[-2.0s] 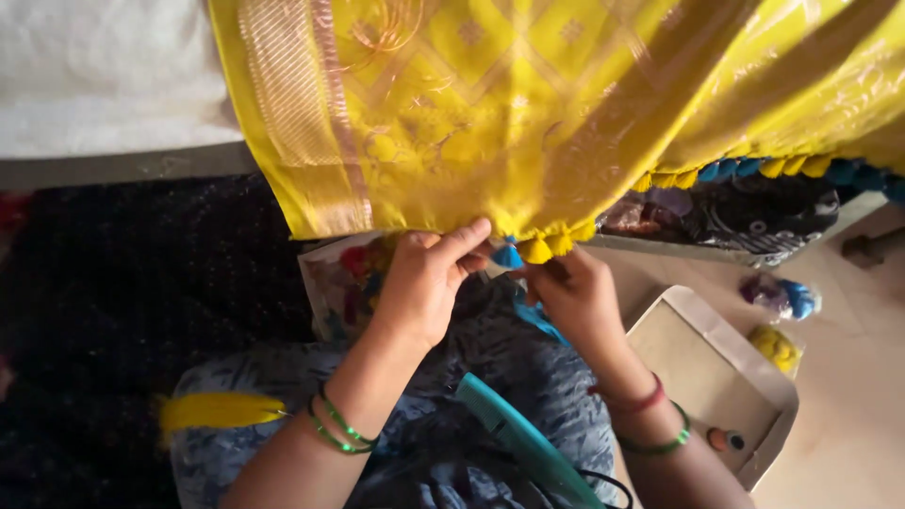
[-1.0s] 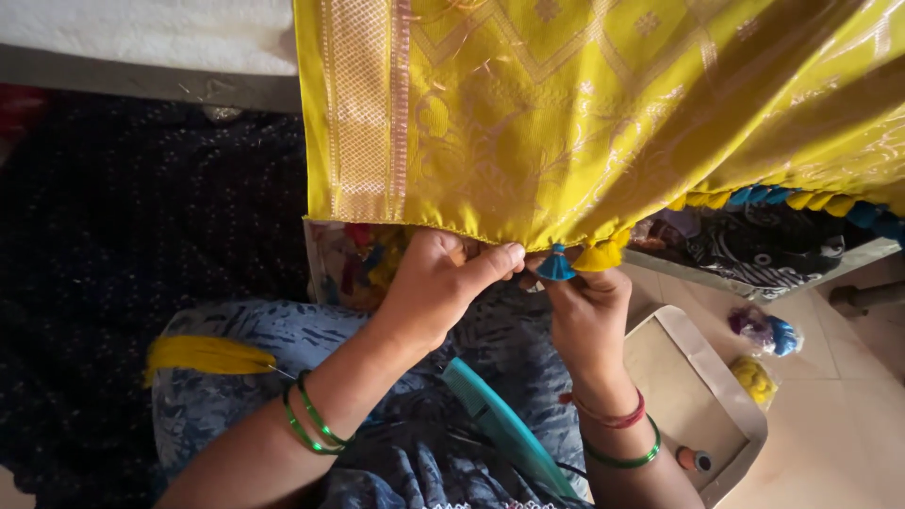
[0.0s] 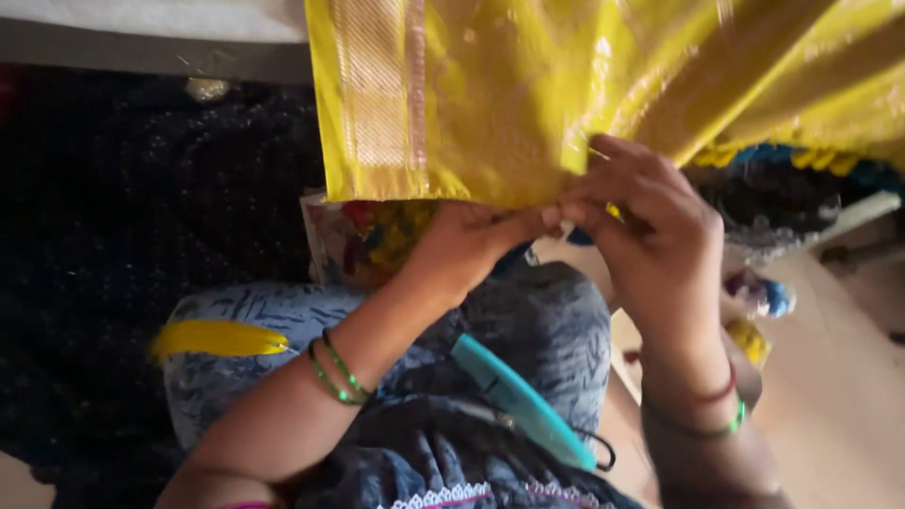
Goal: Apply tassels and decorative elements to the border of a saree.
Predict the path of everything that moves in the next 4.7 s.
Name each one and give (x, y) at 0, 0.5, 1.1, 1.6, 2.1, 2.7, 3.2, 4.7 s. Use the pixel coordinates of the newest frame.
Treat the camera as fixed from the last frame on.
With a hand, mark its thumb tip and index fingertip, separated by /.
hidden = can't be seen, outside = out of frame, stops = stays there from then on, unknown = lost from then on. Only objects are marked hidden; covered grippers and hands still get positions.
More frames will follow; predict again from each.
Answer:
yellow saree with tassels: (566, 88) (568, 102) (532, 116) (541, 116) (552, 109) (567, 90) (569, 109) (621, 86)
blue thread bundle on a needle: (529, 254) (541, 226) (613, 138) (638, 127) (671, 155) (505, 237) (502, 277) (498, 261)
teal plastic comb: (523, 402) (523, 402) (523, 402) (523, 402) (523, 402) (523, 402) (523, 402) (598, 268)
left hand: (547, 214)/(559, 209) (532, 204)/(551, 190) (523, 191)/(539, 192) (515, 194)/(529, 196) (519, 234)/(530, 226) (503, 226)/(522, 231) (482, 228)/(495, 229) (519, 204)/(520, 213)
right hand: (597, 196)/(608, 181) (616, 167)/(613, 171) (762, 69)/(758, 41) unknown

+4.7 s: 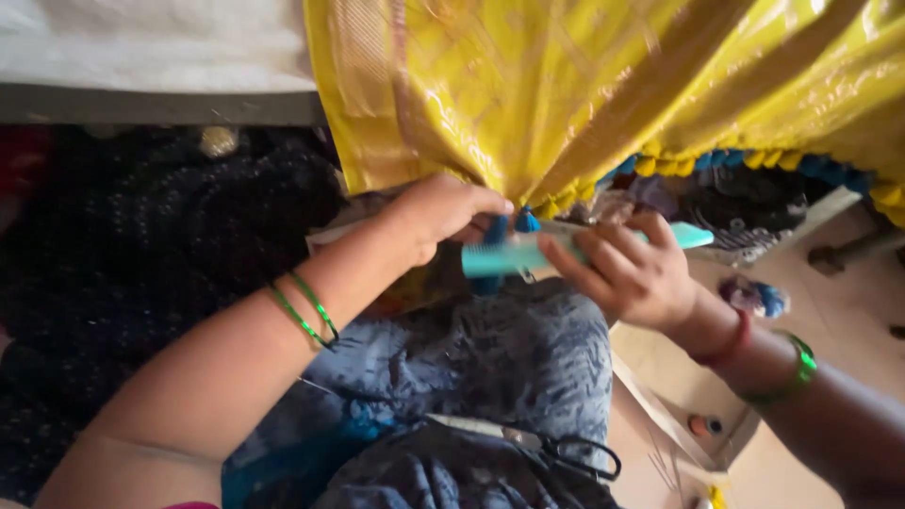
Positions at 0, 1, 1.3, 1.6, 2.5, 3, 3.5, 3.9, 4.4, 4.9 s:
yellow saree with tassels: (587, 92) (561, 87) (549, 87) (584, 84) (632, 59) (560, 41) (540, 93) (536, 96) (538, 104) (544, 95)
blue thread bundle on a needle: (491, 254) (488, 255) (485, 243) (506, 270) (503, 258) (501, 251) (491, 230) (476, 280) (495, 278) hidden
teal plastic comb: (580, 249) (476, 391) (426, 371) stops
left hand: (507, 201)/(508, 210) (507, 216)/(511, 230) (490, 240)/(499, 248) (498, 249)/(489, 241) (502, 220)/(509, 224) (492, 207)/(507, 215) (479, 204)/(492, 211) (490, 226)/(505, 228) (495, 224)/(513, 226) (488, 205)/(490, 218)
right hand: (576, 251)/(544, 229) (495, 401)/(473, 380) (521, 215)/(502, 216) (525, 215)/(522, 210) (401, 82)/(397, 39) (511, 289)/(502, 276) (849, 371)/(827, 362) (486, 285)/(462, 223) (496, 298)/(480, 227) (505, 282)/(502, 265)

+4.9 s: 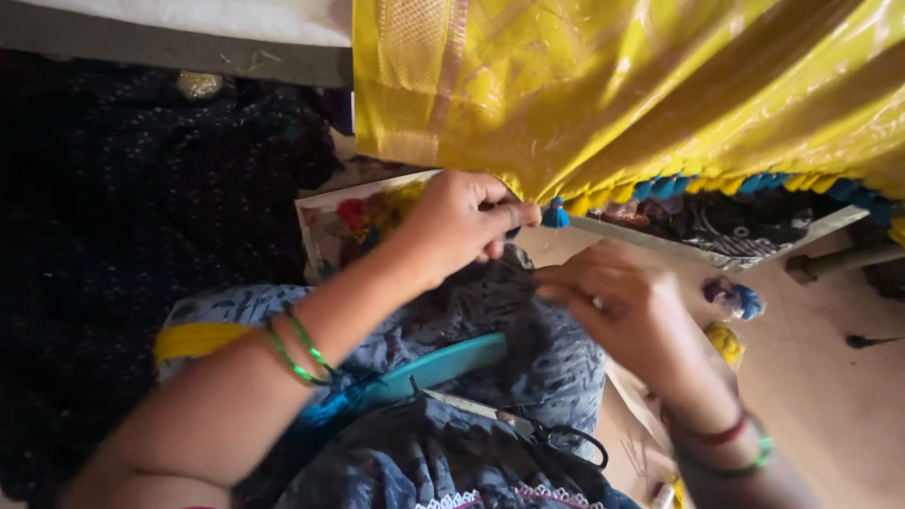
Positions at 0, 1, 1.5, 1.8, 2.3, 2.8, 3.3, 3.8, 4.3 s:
yellow saree with tassels: (608, 91) (642, 59) (624, 70) (657, 72) (606, 54) (628, 72) (633, 69) (615, 76) (614, 76)
blue thread bundle on a needle: hidden hidden hidden (472, 214) (489, 238) (474, 222) (488, 215) (510, 222) (511, 242)
left hand: (530, 206)/(528, 219) (507, 205)/(507, 193) (500, 212)/(503, 205) (505, 213)/(500, 197) (503, 206)/(511, 206) (507, 223)/(507, 218) (508, 219)/(502, 208) (530, 228)/(514, 218) (493, 210)/(482, 198)
right hand: (547, 293)/(546, 275) (496, 168)/(491, 157) (549, 248)/(535, 240) (504, 182)/(498, 170) (527, 205)/(533, 194) (571, 252)/(545, 240) (544, 168)/(537, 144) (540, 209)/(536, 211) (527, 215)/(525, 217)

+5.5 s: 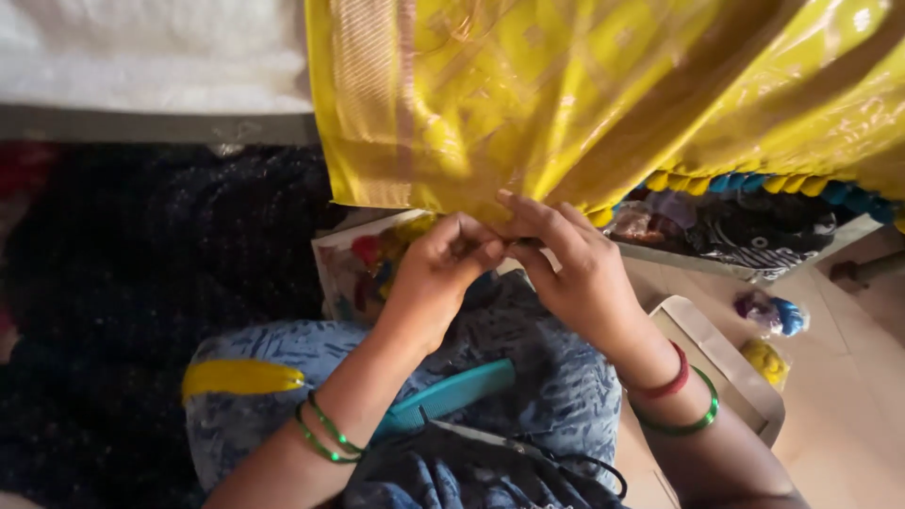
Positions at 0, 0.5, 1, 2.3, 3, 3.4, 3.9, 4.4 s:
yellow saree with tassels: (580, 105) (575, 103) (574, 110) (562, 110) (572, 110) (579, 96) (566, 126) (545, 111)
blue thread bundle on a needle: hidden (503, 281) hidden hidden hidden (508, 283) (508, 283) (480, 238)
left hand: (498, 249)/(494, 245) (504, 254)/(504, 248) (529, 288)/(527, 271) (520, 252)/(520, 245) (509, 251)/(500, 243) (519, 254)/(515, 250) (482, 225)/(475, 231) (494, 265)/(493, 259)
right hand: (513, 247)/(506, 199) (524, 258)/(522, 237) (525, 264)/(530, 259) (546, 239)/(541, 228) (527, 247)/(514, 229) (535, 261)/(534, 239) (538, 244)/(552, 241) (520, 352)/(511, 339)

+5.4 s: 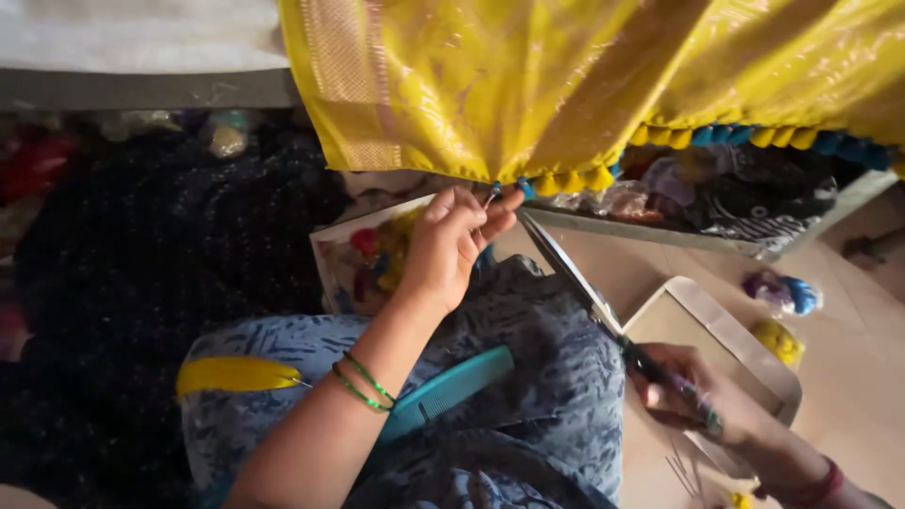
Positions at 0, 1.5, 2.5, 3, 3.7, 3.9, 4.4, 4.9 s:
yellow saree with tassels: (559, 82) (566, 70) (537, 105) (537, 105) (537, 105) (537, 105) (530, 101) (499, 104)
blue thread bundle on a needle: (484, 252) (485, 221) (377, 342) (377, 277) (394, 271) (451, 253) (553, 279) hidden
black-handled scissors: (614, 331) (573, 209) (569, 440) (509, 433) stops
left hand: (477, 207)/(468, 211) (493, 199)/(506, 208) (381, 315)/(397, 322) (371, 229)/(393, 229) (373, 227)/(393, 224) (434, 230)/(421, 196) (488, 202)/(498, 185) (438, 200)/(467, 195)
right hand: (645, 399)/(647, 395) (605, 286)/(612, 217) (624, 468)/(594, 439) (445, 335)/(431, 316) (457, 246)/(439, 240) (503, 236)/(497, 233) (582, 260)/(581, 246) (482, 296)/(480, 282)

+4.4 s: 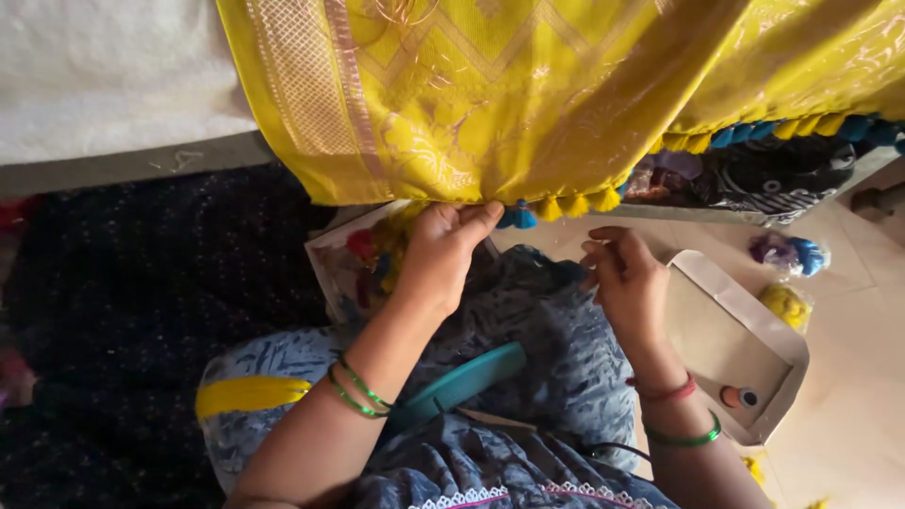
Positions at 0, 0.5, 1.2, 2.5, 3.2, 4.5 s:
yellow saree with tassels: (530, 91) (501, 102) (506, 99) (525, 66) (492, 80) (496, 160)
blue thread bundle on a needle: (568, 274) hidden hidden (453, 269) (497, 179) (475, 253)
left hand: (496, 206)/(505, 186) (447, 216)/(476, 205) (454, 242)/(453, 234) (460, 234)/(478, 221) (438, 225)/(466, 230) (468, 220)/(473, 234)
right hand: (597, 250)/(595, 236) (504, 313)/(501, 298) (494, 243)/(490, 245) (485, 236)/(488, 225) (611, 69)/(628, 81) (482, 226)/(470, 245)

